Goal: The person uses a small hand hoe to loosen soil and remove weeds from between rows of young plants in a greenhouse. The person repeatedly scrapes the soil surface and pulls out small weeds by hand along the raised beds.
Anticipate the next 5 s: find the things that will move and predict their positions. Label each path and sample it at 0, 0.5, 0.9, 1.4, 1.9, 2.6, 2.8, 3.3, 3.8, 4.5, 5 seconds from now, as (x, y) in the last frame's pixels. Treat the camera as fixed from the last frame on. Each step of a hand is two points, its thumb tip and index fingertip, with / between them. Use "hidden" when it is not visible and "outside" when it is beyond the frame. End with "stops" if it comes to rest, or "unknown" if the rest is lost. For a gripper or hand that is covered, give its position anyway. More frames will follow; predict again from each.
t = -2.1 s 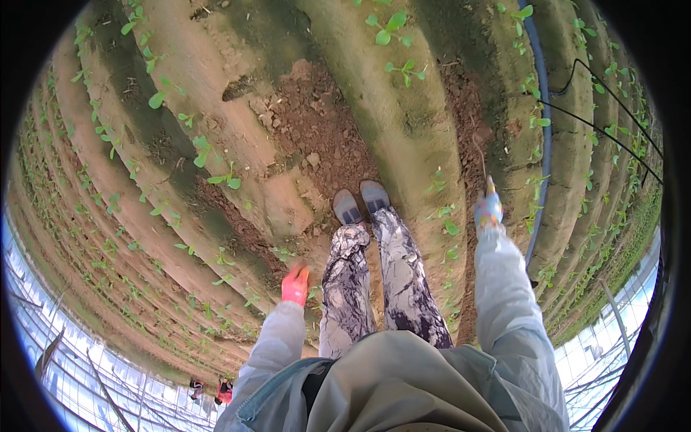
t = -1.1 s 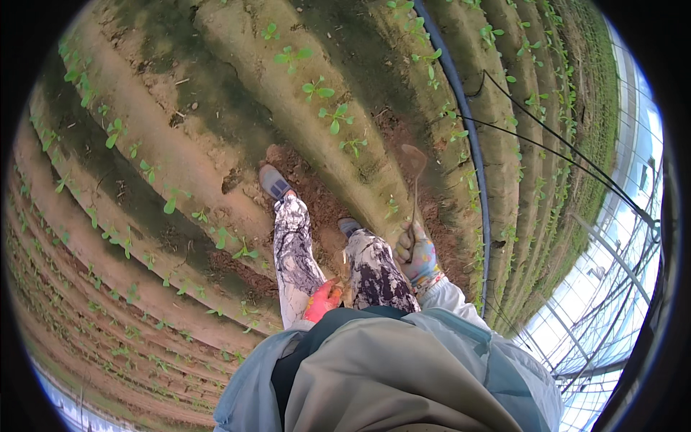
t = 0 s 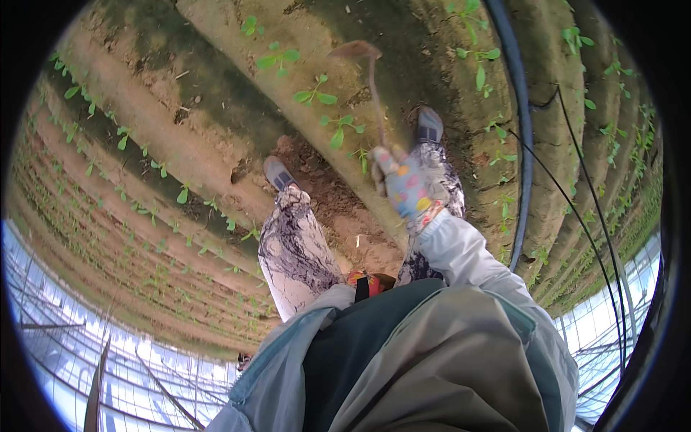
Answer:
small metal hand hoe: (377, 106) (417, 75) (441, 87) (485, 224) (508, 261) (464, 63) (456, 47) (454, 48) (420, 48) (382, 34) (426, 106)
left hand: (355, 287)/(355, 274) (371, 233)/(372, 221) (364, 213)/(367, 201) (344, 219)/(348, 207) (343, 220)/(348, 207) (350, 233)/(358, 219) (332, 216)/(336, 199) (328, 212)/(327, 195) (317, 218)/(321, 206) stops
right hand: (377, 150)/(375, 161) (410, 116)/(402, 122) (423, 125)/(413, 125) (467, 226)/(454, 218) (498, 254)/(494, 241) (459, 92)/(464, 91) (457, 73)/(463, 72) (459, 78)/(463, 77) (424, 76)/(423, 75) (392, 56)/(392, 64) (439, 132)/(439, 131)

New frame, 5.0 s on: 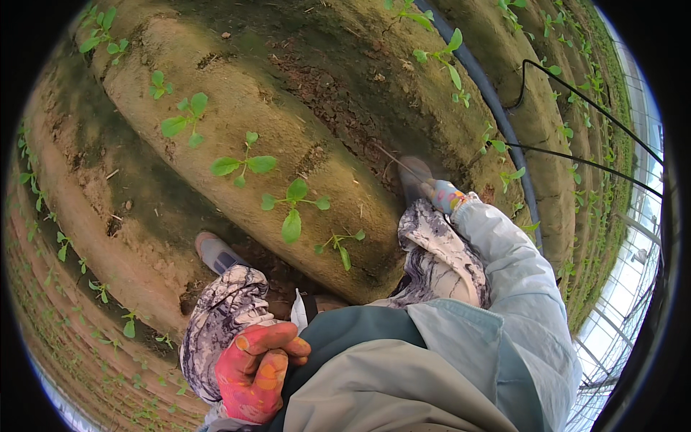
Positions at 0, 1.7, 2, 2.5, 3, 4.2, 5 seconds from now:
small metal hand hoe: (397, 161) (408, 165) (381, 128) (290, 108) (296, 118) (340, 134) (533, 219)
left hand: (273, 352)/(278, 330) (305, 346)/(315, 315) (298, 367)/(313, 341) (263, 389)/(270, 402) (274, 386)/(268, 403) (263, 411)/(270, 398) (230, 386)/(224, 366)
right hand: (423, 186)/(422, 186) (433, 192)/(441, 193) (406, 162)/(411, 168) (317, 142)/(329, 142) (324, 146)/(337, 150) (364, 167)/(369, 168) (490, 265)/(464, 260)

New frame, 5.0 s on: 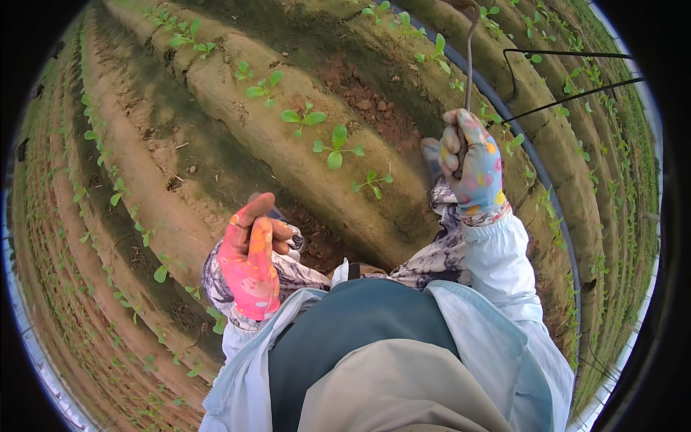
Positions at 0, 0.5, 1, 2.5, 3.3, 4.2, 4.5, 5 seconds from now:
small metal hand hoe: (470, 70) (505, 82) (511, 89) (494, 91) (371, 89) (304, 169) (293, 172) (295, 172)
left hand: (259, 221)/(262, 199) (264, 218)/(264, 196) (261, 203)/(270, 186) (131, 293)/(139, 265) (242, 266)/(236, 262) (173, 222)/(168, 227) (174, 223)/(172, 228) (177, 213)/(173, 219)
right hand: (465, 115)/(448, 120) (492, 113)/(476, 112) (497, 126)/(480, 123) (488, 119)/(464, 121) (399, 141)/(389, 152) (340, 195)/(348, 200) (329, 196)/(335, 202) (331, 195)/(336, 202)

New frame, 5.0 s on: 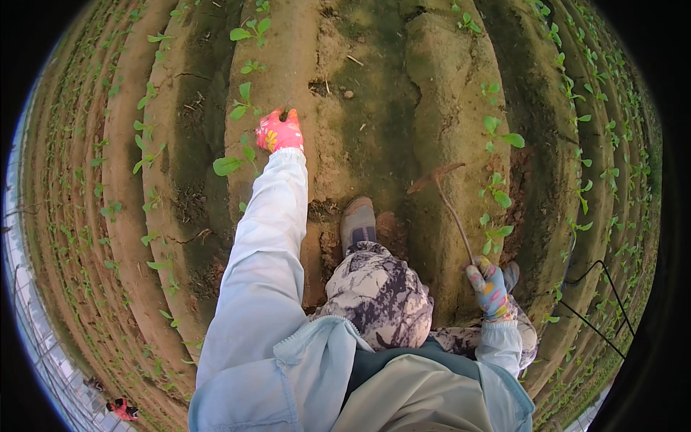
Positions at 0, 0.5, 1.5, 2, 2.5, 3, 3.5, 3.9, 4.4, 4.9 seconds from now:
small metal hand hoe: (457, 218) (456, 216) (455, 216) (453, 216) (450, 211) (447, 212) (431, 219) (420, 207) (402, 188) (402, 183)
left hand: (293, 113)/(280, 112) (277, 131)/(274, 137) (295, 186)/(293, 182) (303, 116)/(298, 108) (288, 159)/(281, 154) (301, 203)/(290, 186) (313, 163)/(301, 142) (313, 164)/(305, 145) stops
right hand: (469, 267)/(463, 271) (469, 266)/(463, 268) (465, 264)/(461, 265) (464, 264)/(460, 265) (460, 260)/(459, 262) (457, 260)/(456, 263) (442, 260)/(445, 259) (424, 245)/(420, 250) (406, 221)/(399, 228) (407, 215)/(401, 223)

